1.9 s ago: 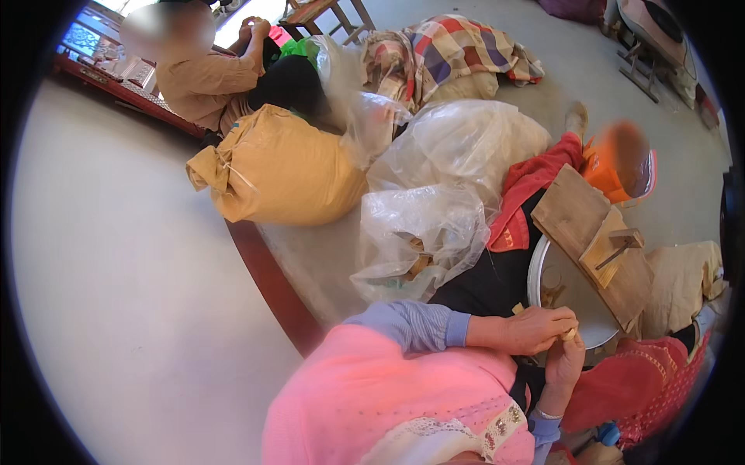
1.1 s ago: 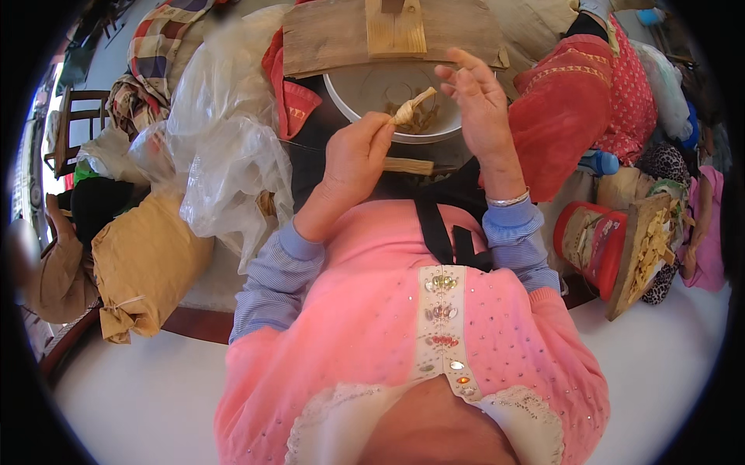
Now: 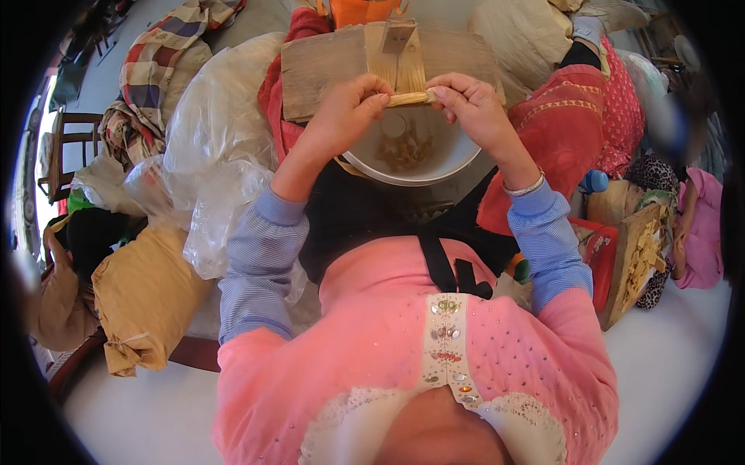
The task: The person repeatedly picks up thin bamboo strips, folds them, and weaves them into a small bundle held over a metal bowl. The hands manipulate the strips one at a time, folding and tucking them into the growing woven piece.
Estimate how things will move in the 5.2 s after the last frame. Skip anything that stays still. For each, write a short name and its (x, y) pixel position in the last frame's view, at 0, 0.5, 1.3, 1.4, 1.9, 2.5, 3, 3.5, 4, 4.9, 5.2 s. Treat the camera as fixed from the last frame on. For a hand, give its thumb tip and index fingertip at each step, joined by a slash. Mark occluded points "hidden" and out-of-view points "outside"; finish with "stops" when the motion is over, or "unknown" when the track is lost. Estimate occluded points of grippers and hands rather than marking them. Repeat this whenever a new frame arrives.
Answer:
short pale yellow strip: (405, 99) (397, 75) (413, 174) (443, 116) (430, 136) (424, 125) (419, 154) (406, 161) (363, 139) (417, 173) (416, 164)
left hand: (386, 98)/(389, 99) (379, 66)/(378, 67) (407, 112)/(418, 131) (422, 128)/(441, 124) (417, 147)/(418, 136) (419, 130)/(416, 130) (402, 162)/(404, 155) (384, 168)/(390, 189) (369, 150)/(379, 141) (419, 171)/(416, 170) (415, 164)/(420, 165)
right hand: (435, 89)/(425, 88) (420, 73)/(417, 72) (408, 177)/(388, 184) (428, 114)/(420, 109) (430, 132)/(424, 129) (427, 139)/(422, 130) (441, 141)/(446, 114) (456, 149)/(457, 135) (383, 206)/(377, 194) (422, 164)/(420, 170) (425, 172)/(423, 167)

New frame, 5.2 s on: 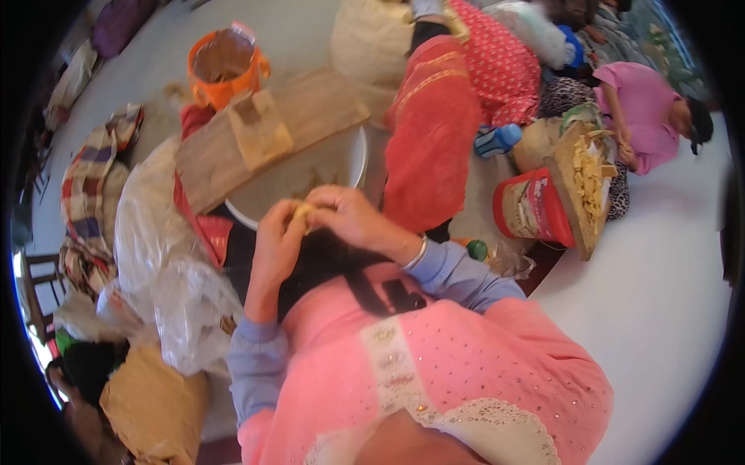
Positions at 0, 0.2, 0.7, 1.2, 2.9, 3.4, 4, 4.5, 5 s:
short pale yellow strip: (303, 214) (303, 208) (294, 209) (296, 216) (269, 144) (299, 167) (273, 144) (303, 151) (320, 188)
left hand: (301, 215)/(307, 214) (298, 210)/(293, 197) (295, 222)/(299, 212) (267, 226)/(276, 231) (252, 149)/(251, 143) (283, 172)/(284, 163) (260, 148)/(259, 147) (192, 96)/(189, 97) (299, 191)/(290, 181)
right hand: (313, 217)/(310, 213) (308, 213)/(305, 215) (302, 212)/(302, 214) (323, 212)/(322, 204) (288, 133)/(290, 129) (301, 153)/(297, 164) (283, 137)/(283, 134) (312, 155)/(302, 144) (313, 194)/(306, 190)

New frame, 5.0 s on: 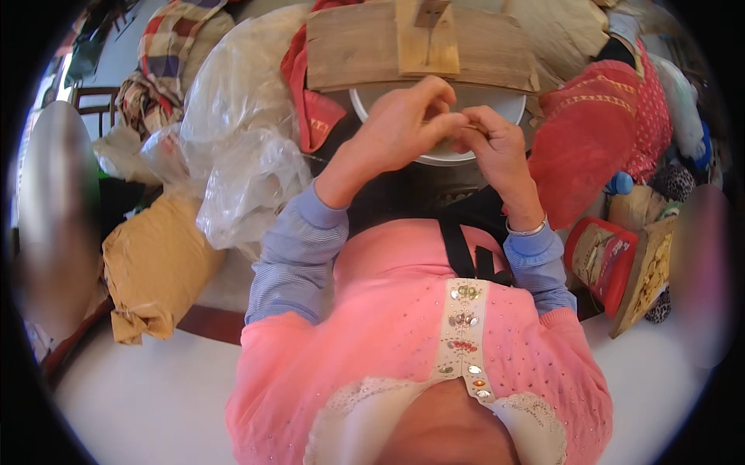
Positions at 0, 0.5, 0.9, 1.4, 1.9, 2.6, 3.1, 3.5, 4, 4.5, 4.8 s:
long pale yellow strip: hidden hidden hidden (286, 209) (331, 208) (450, 227) (534, 222) (479, 227) (330, 285) (432, 140) (417, 131)
left hand: (453, 120)/(445, 103) (323, 195)/(322, 195) (275, 206)/(268, 210) (289, 221)/(286, 222) (371, 244)/(366, 241) (590, 399)/(628, 359) (456, 224)/(453, 170) (372, 225)/(368, 207) (322, 306)/(328, 315) (405, 143)/(423, 152) (413, 118)/(411, 110)
right hand: (460, 129)/(454, 120) (449, 147)/(443, 128) (433, 159)/(438, 148) (433, 168)/(437, 155) (423, 222)/(408, 179) (378, 207)/(365, 201) (719, 180)/(698, 161) (648, 197)/(593, 141) (320, 242)/(314, 231) (469, 147)/(479, 112) (424, 102)/(438, 113)

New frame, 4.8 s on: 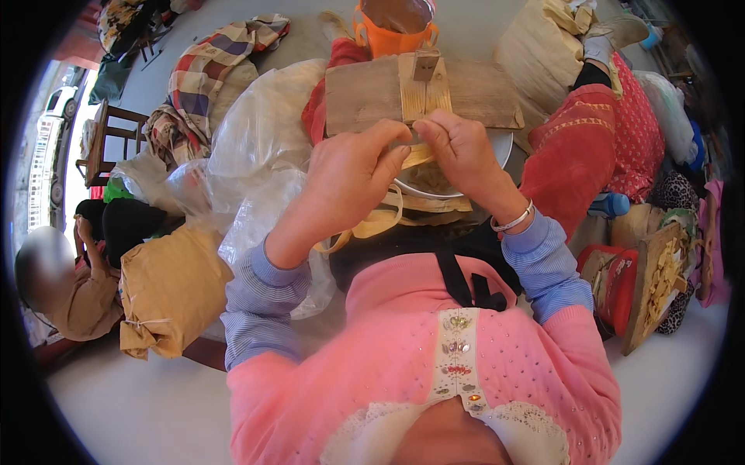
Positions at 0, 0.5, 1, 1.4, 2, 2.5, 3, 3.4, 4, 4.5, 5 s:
long pale yellow strip: (410, 158) (443, 129) (441, 153) (450, 151) (442, 160) (444, 161) (450, 149) (424, 103) (391, 182) (416, 195) (446, 157)
left hand: (405, 145)/(404, 141) (462, 142)/(467, 115) (424, 164)/(432, 148) (453, 157)/(452, 136) (431, 168)/(437, 176) (430, 163)/(428, 160) (438, 144)/(438, 152) (408, 99)/(410, 105) (413, 124)/(412, 128) (424, 150)/(435, 162) (443, 167)/(446, 162)
right hand: (414, 135)/(426, 144) (454, 116)/(443, 101) (436, 150)/(435, 157) (451, 147)/(439, 147) (453, 133)/(452, 132) (463, 168)/(468, 162) (465, 141)/(459, 144) (449, 101)/(448, 101) (424, 125)/(431, 123) (423, 192)/(406, 189) (446, 154)/(446, 152)

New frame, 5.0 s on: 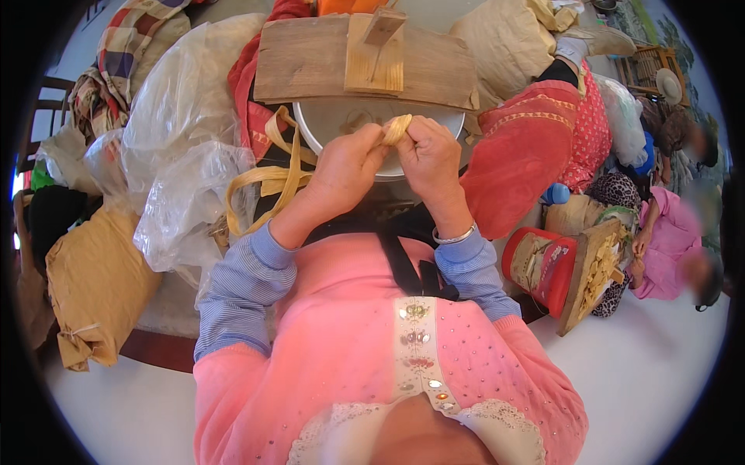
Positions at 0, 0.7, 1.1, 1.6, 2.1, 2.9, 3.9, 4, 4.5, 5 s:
long pale yellow strip: (393, 130) (402, 127) (372, 148) (395, 159) (382, 77) (340, 151) (271, 201) (269, 214) (366, 257) (421, 237)
left hand: (389, 142)/(394, 136) (398, 128)/(391, 131) (363, 163)/(360, 158) (382, 157)/(376, 167) (362, 72)/(364, 76) (354, 126)/(353, 124) (387, 175)/(386, 174) (385, 194)/(392, 190) (374, 197)/(377, 212) (391, 217)/(411, 216)
right hand: (394, 127)/(394, 125) (399, 137)/(396, 130) (416, 124)/(417, 111) (412, 159)/(406, 153) (408, 78)/(403, 76) (353, 180)/(362, 169) (384, 168)/(393, 168) (388, 165)/(398, 169) (354, 275)/(341, 264) (406, 244)/(391, 242)

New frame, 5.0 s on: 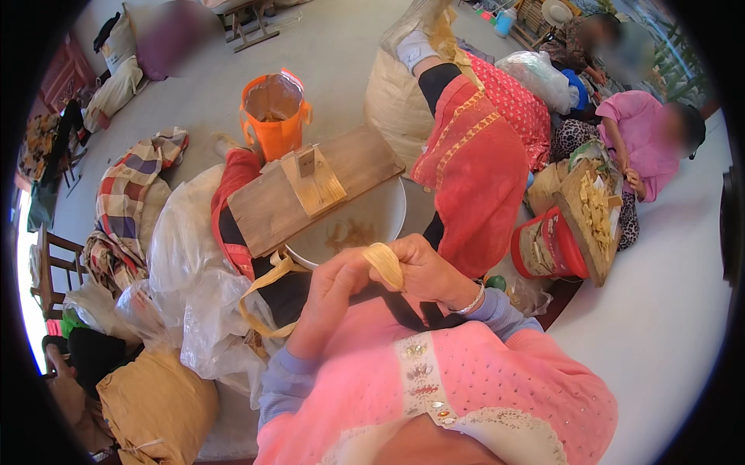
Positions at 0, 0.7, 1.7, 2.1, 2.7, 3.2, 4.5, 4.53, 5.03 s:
long pale yellow strip: (383, 264) (384, 235) (360, 235) (355, 224) (345, 237) (340, 214) (340, 239) (337, 252) (350, 217)
left hand: (356, 261)/(374, 257) (371, 246)/(381, 243) (352, 246)/(351, 228) (358, 229)/(349, 224) (336, 250)/(335, 243) (329, 220)/(331, 225) (329, 230)/(330, 240) (324, 228)/(323, 237) (360, 227)/(360, 216)
right hand: (372, 271)/(362, 275) (373, 235)/(363, 229) (358, 235)/(349, 246) (358, 227)/(351, 227) (365, 206)/(361, 194) (354, 204)/(348, 206) (340, 231)/(354, 232) (344, 245)/(358, 247) (350, 218)/(340, 210)

